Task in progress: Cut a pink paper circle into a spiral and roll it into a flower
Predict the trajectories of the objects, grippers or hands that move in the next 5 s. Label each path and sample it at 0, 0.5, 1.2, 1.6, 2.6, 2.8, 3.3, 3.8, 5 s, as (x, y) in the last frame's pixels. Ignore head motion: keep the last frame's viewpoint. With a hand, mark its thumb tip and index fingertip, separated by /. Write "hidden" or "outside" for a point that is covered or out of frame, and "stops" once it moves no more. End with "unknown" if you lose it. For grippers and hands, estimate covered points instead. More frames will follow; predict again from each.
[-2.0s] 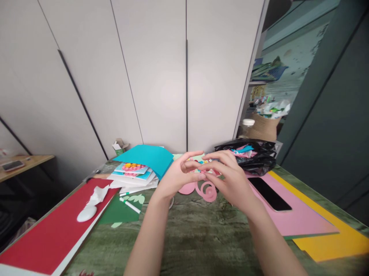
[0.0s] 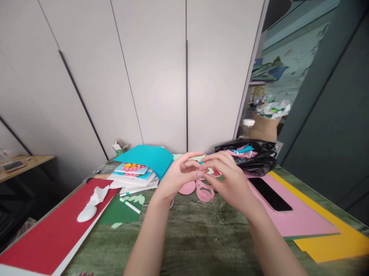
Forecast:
pink paper spiral: (205, 191) (203, 191) (209, 195) (196, 196) (212, 198) (207, 197) (216, 196) (209, 195) (204, 189)
left hand: (205, 175)/(204, 155) (204, 173)/(204, 155) (207, 175)/(205, 155) (205, 175)/(202, 155) (206, 175)/(203, 154) (205, 174)/(203, 154) (201, 165)/(204, 154) (208, 181)/(207, 156) (205, 172)/(204, 153)
right hand: (202, 173)/(201, 171) (202, 172)/(198, 171) (202, 171)/(204, 174) (202, 175)/(193, 172) (203, 174)/(204, 174) (203, 174)/(198, 173) (202, 174)/(207, 176) (202, 175)/(207, 179) (201, 173)/(204, 174)

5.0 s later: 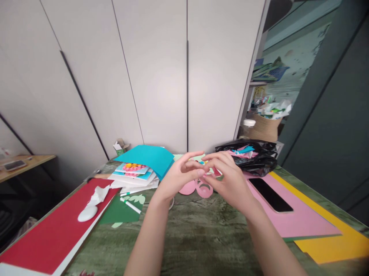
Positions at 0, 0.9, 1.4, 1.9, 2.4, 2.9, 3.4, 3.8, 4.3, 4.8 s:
pink paper spiral: (204, 189) (203, 189) (206, 188) (195, 192) (199, 188) (208, 187) (204, 194) (207, 189) (205, 187) (204, 188)
left hand: (205, 172)/(205, 154) (206, 174)/(203, 153) (210, 179)/(207, 156) (206, 177)/(204, 155) (208, 178)/(206, 156) (210, 179)/(208, 157) (206, 177)/(204, 155) (205, 176)/(203, 154) (210, 176)/(207, 155) (207, 175)/(204, 154)
right hand: (202, 173)/(204, 175) (204, 173)/(199, 172) (205, 173)/(209, 176) (204, 175)/(200, 174) (206, 171)/(202, 171) (203, 173)/(208, 177) (204, 176)/(201, 175) (203, 175)/(195, 173) (204, 171)/(211, 176) (203, 173)/(203, 173)

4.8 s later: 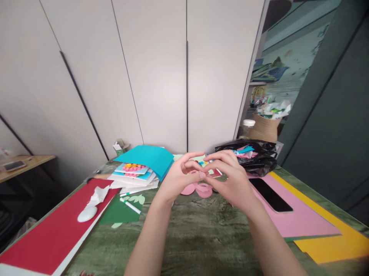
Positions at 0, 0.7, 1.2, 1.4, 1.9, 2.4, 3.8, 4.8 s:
pink paper spiral: (204, 189) (202, 180) (208, 188) (203, 184) (193, 175) (209, 181) (207, 181) (198, 181)
right hand: (203, 173)/(203, 173) (207, 170)/(204, 170) (204, 171)/(210, 176) (203, 172)/(206, 174) (201, 174)/(190, 172) (204, 169)/(209, 173) (206, 173)/(211, 176) (204, 174)/(198, 173)

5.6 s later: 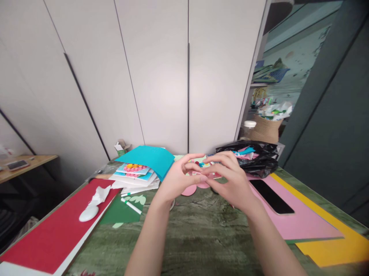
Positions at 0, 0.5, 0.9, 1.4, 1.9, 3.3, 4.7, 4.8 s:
pink paper spiral: (202, 182) (207, 186) (215, 177) (204, 187) (213, 179) (213, 178) (205, 183) (206, 176)
right hand: (204, 175)/(203, 175) (205, 174)/(200, 174) (203, 175)/(208, 177) (204, 181)/(195, 177) (204, 175)/(207, 179) (204, 176)/(204, 178) (204, 176)/(200, 173) (204, 179)/(196, 176)

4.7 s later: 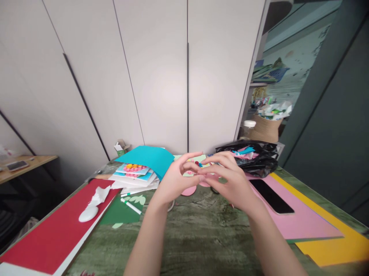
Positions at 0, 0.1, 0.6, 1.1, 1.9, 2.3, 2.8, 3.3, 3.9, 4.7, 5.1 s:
pink paper spiral: (204, 182) (206, 176) (208, 178) (212, 177) (205, 170) (212, 175) (206, 175) (208, 177) (197, 168) (198, 204) (198, 207)
left hand: (206, 177)/(203, 154) (206, 180)/(204, 156) (211, 182)/(208, 157) (213, 181)/(208, 157) (207, 179)/(203, 153) (211, 180)/(205, 154) (208, 178)/(203, 153) (208, 179)/(203, 155) (206, 172)/(199, 158) (205, 204)/(198, 192) (206, 210)/(203, 196)
right hand: (204, 176)/(199, 173) (203, 178)/(196, 176) (205, 174)/(203, 177) (203, 176)/(207, 180) (204, 176)/(195, 174) (204, 174)/(207, 177) (205, 175)/(198, 172) (207, 173)/(199, 172) (211, 167)/(207, 164) (207, 204)/(200, 200) (205, 208)/(197, 202)

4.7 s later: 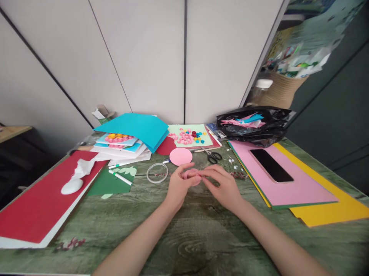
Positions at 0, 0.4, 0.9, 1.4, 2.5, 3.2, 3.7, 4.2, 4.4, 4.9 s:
pink paper spiral: (194, 177) (193, 180) (198, 184) (200, 180) (202, 185) (204, 182) (205, 183) (207, 182) (199, 179) (199, 176)
left hand: (202, 177)/(195, 165) (203, 184)/(200, 168) (205, 183)/(201, 170) (205, 188)/(204, 170) (201, 184)/(202, 170) (204, 183)/(202, 170) (205, 188)/(204, 171) (205, 185)/(202, 171) (197, 175)/(194, 167) (202, 179)/(196, 165)
right hand: (204, 178)/(197, 174) (201, 181)/(193, 176) (202, 180)/(201, 179) (200, 184)/(198, 183) (199, 184)/(195, 181) (199, 183)/(199, 180) (199, 185)/(197, 184) (199, 185)/(199, 182) (201, 179)/(200, 174) (201, 177)/(202, 177)

